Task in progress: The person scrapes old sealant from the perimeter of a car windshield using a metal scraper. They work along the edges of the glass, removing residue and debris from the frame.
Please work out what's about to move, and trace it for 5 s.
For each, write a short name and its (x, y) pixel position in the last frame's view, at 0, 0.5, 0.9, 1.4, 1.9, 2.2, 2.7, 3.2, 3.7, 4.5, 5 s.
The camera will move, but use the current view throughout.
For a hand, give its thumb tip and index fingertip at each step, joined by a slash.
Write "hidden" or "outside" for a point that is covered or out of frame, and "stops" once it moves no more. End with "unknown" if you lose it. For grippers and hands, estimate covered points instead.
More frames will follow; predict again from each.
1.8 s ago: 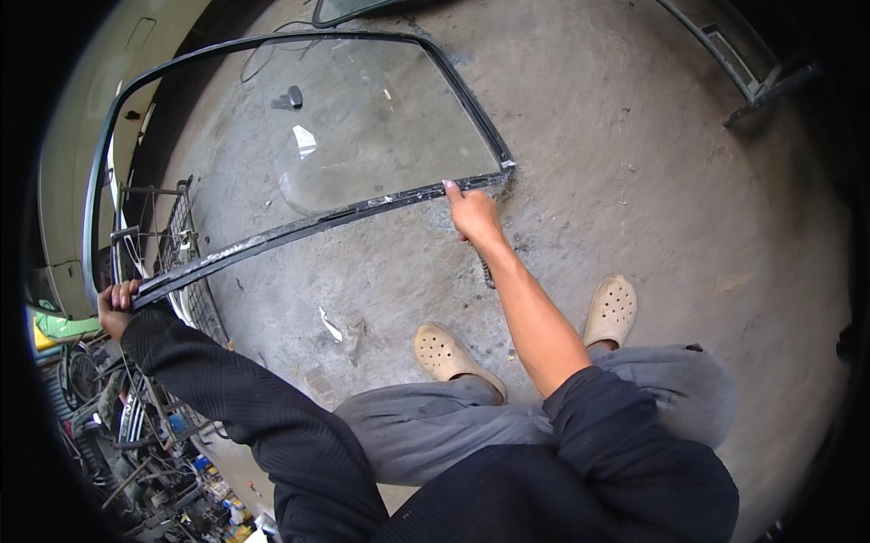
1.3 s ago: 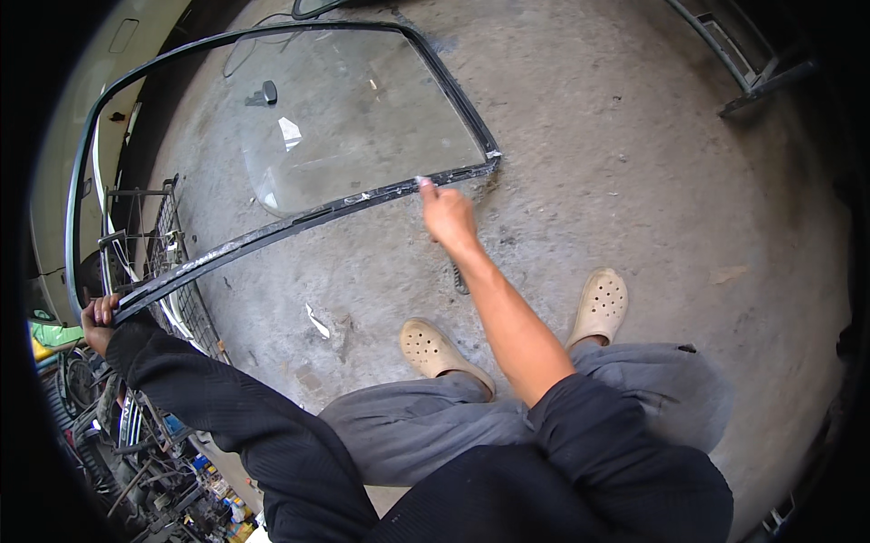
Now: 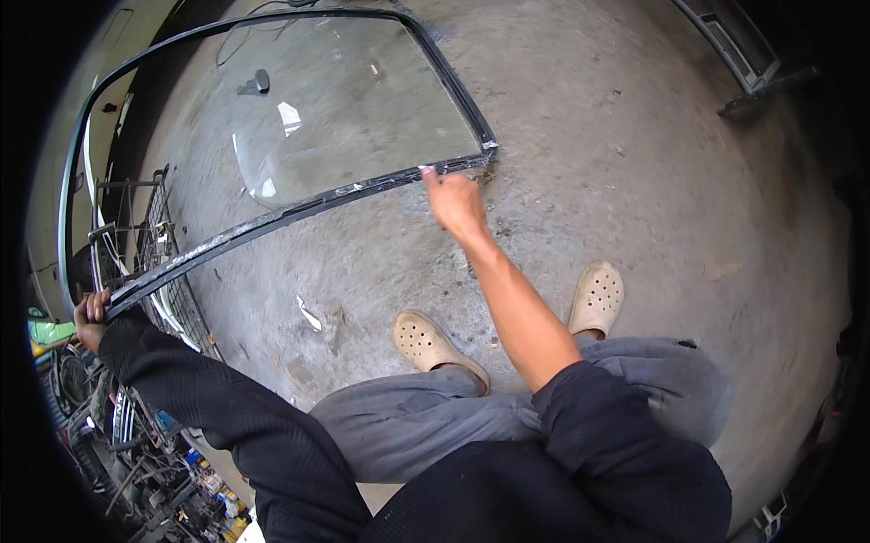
black-framed car window with glass: (269, 126) (258, 135) (250, 137) (240, 135) (239, 134) (240, 134) (249, 134) (249, 134) (250, 135) (242, 142) (240, 138)
metal scraper knife: (459, 240) (421, 247) (399, 261) (403, 261) (404, 258) (398, 262) (394, 266) (397, 267) (405, 258) (405, 256) (404, 251)
right hand: (426, 167)/(439, 198) (384, 180)/(392, 218) (367, 185)/(374, 223) (364, 184)/(377, 222) (364, 185)/(377, 225) (364, 186)/(376, 226) (359, 189)/(372, 227) (359, 189)/(371, 226) (365, 184)/(374, 222) (357, 184)/(373, 221) (357, 181)/(368, 216)

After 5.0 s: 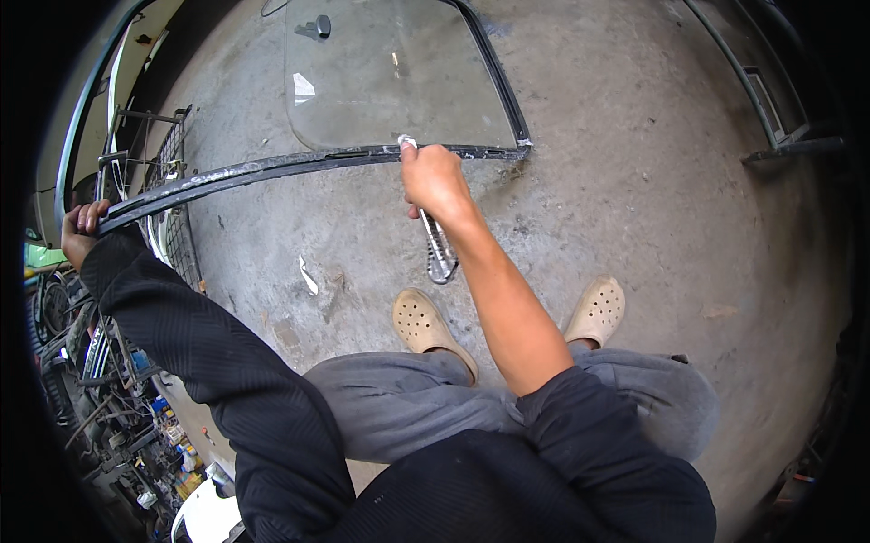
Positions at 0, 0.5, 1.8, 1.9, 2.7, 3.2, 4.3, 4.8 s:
black-framed car window with glass: (284, 83) (285, 85) (301, 83) stops
metal scraper knife: (431, 224) (433, 225) (426, 233) (417, 236) (413, 232) (454, 218) (450, 224) (445, 232)
right hand: (400, 146)/(402, 183) (396, 146)/(401, 185) (412, 152)/(411, 188) (406, 153)/(406, 190) (398, 150)/(398, 184) (435, 149)/(431, 182) (430, 152)/(431, 187) (422, 152)/(424, 183)

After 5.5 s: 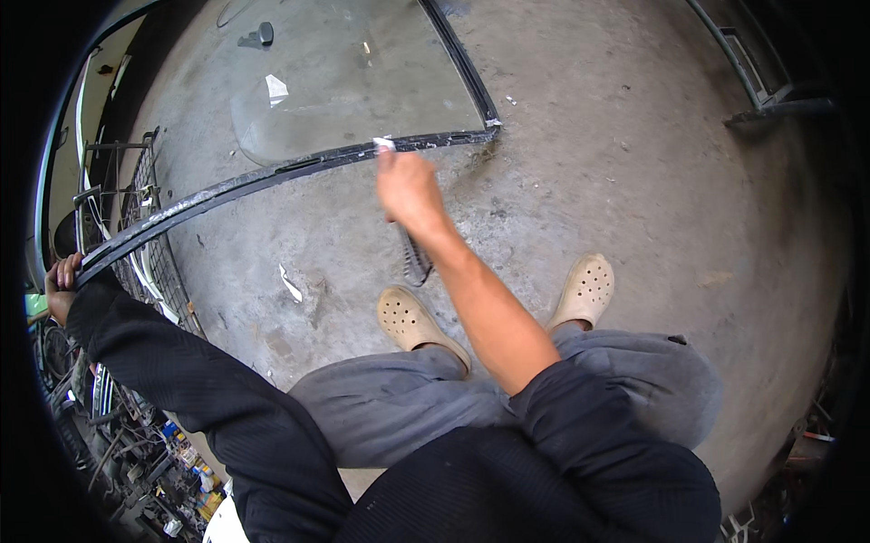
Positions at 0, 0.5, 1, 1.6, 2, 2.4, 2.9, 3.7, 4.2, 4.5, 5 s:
metal scraper knife: (405, 231) (380, 256) (367, 261) (514, 202) (463, 201) (470, 200) (438, 224) (453, 223) (415, 249) (411, 251) (356, 162)
right hand: (385, 147)/(387, 181) (335, 165)/(345, 204) (333, 164)/(342, 197) (528, 127)/(505, 161) (469, 147)/(457, 168) (451, 150)/(452, 176) (415, 155)/(414, 183) (430, 151)/(428, 175) (385, 162)/(388, 188) (360, 167)/(371, 201) (334, 181)/(347, 138)

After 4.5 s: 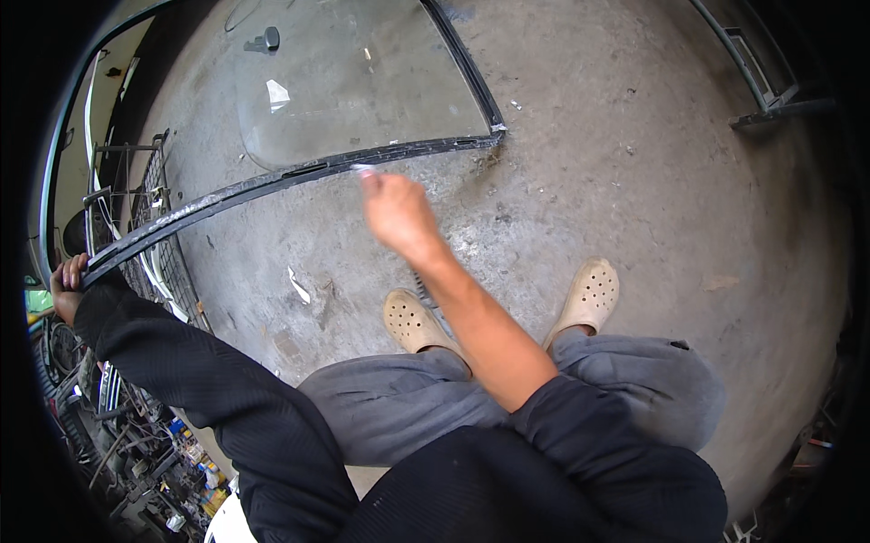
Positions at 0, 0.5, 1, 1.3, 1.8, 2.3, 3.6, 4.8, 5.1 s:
metal scraper knife: (411, 258) (353, 172) (419, 180) (469, 165) (467, 160) (484, 163) (463, 196) (457, 211) (447, 219)
right hand: (359, 177)/(370, 210) (332, 192)/(344, 149) (427, 184)/(422, 132) (465, 173)/(465, 131) (468, 170)/(469, 127) (481, 176)/(488, 142) (444, 158)/(452, 149) (457, 159)/(449, 172) (442, 168)/(440, 181)

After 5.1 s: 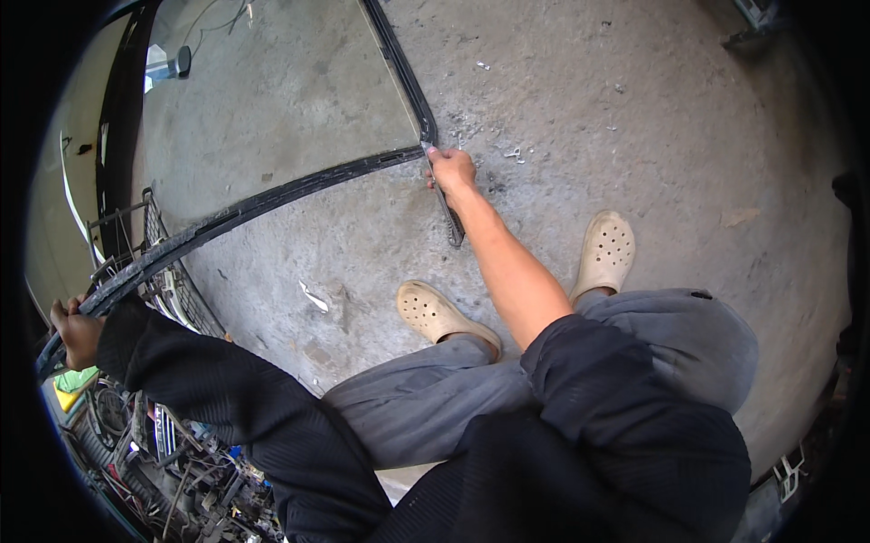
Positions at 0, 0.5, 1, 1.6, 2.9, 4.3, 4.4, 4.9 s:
black-framed car window with glass: (211, 119) (211, 122) (209, 121) (207, 112) (207, 113) (186, 107) stops
metal scraper knife: (443, 200) (433, 216) (420, 225) (375, 187) (431, 182) (378, 227) (390, 232) (383, 243)
left hand: (62, 300)/(72, 302) (68, 298)/(77, 300) (70, 295)/(77, 299) (94, 290)/(70, 288) (61, 281)/(72, 302) (53, 289)/(59, 301) stops
right hand: (426, 149)/(428, 162) (414, 152)/(417, 166) (409, 152)/(412, 167) (374, 179)/(398, 144) (420, 183)/(420, 164) (359, 165)/(361, 180) (364, 176)/(366, 191) (345, 180)/(345, 198)

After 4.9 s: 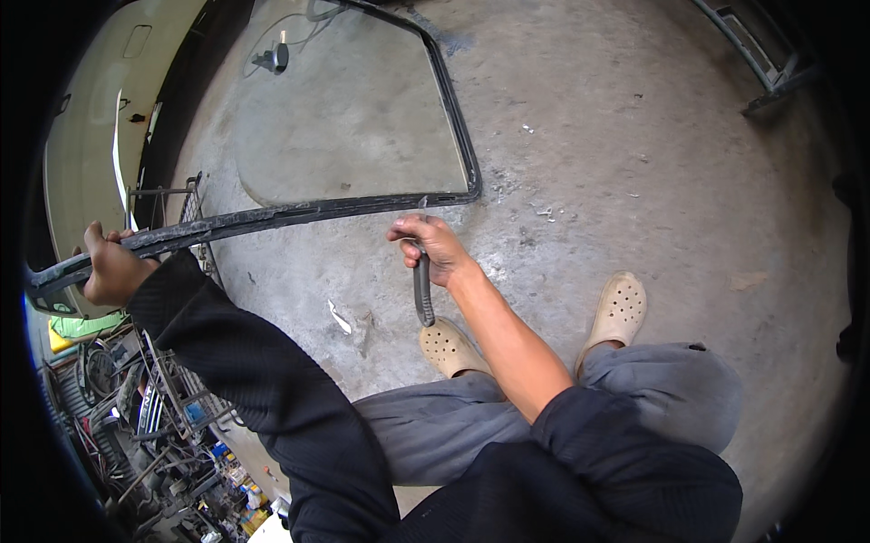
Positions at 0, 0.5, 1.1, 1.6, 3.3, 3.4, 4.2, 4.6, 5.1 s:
black-framed car window with glass: (264, 111) (246, 114) (241, 116) (233, 118) (333, 204) (331, 202) (380, 219) (377, 241) (376, 241)
metal scraper knife: (421, 271) (420, 260) (316, 174) (294, 189) (478, 223) (483, 215) (516, 195) (461, 231) (529, 290)
left hand: (97, 219)/(95, 234) (97, 224)/(93, 238) (94, 220)/(90, 234) (95, 222)/(95, 236) (224, 362)/(237, 366) (231, 364)/(243, 367) (272, 406)/(279, 398) (289, 377)/(295, 396) (285, 364)/(310, 372)
right hand: (397, 208)/(393, 225) (370, 217)/(376, 221) (285, 200)/(297, 191) (261, 230)/(301, 200) (485, 171)/(477, 179) (487, 165)/(478, 175) (539, 143)/(515, 160) (445, 188)/(444, 200) (495, 250)/(503, 264)

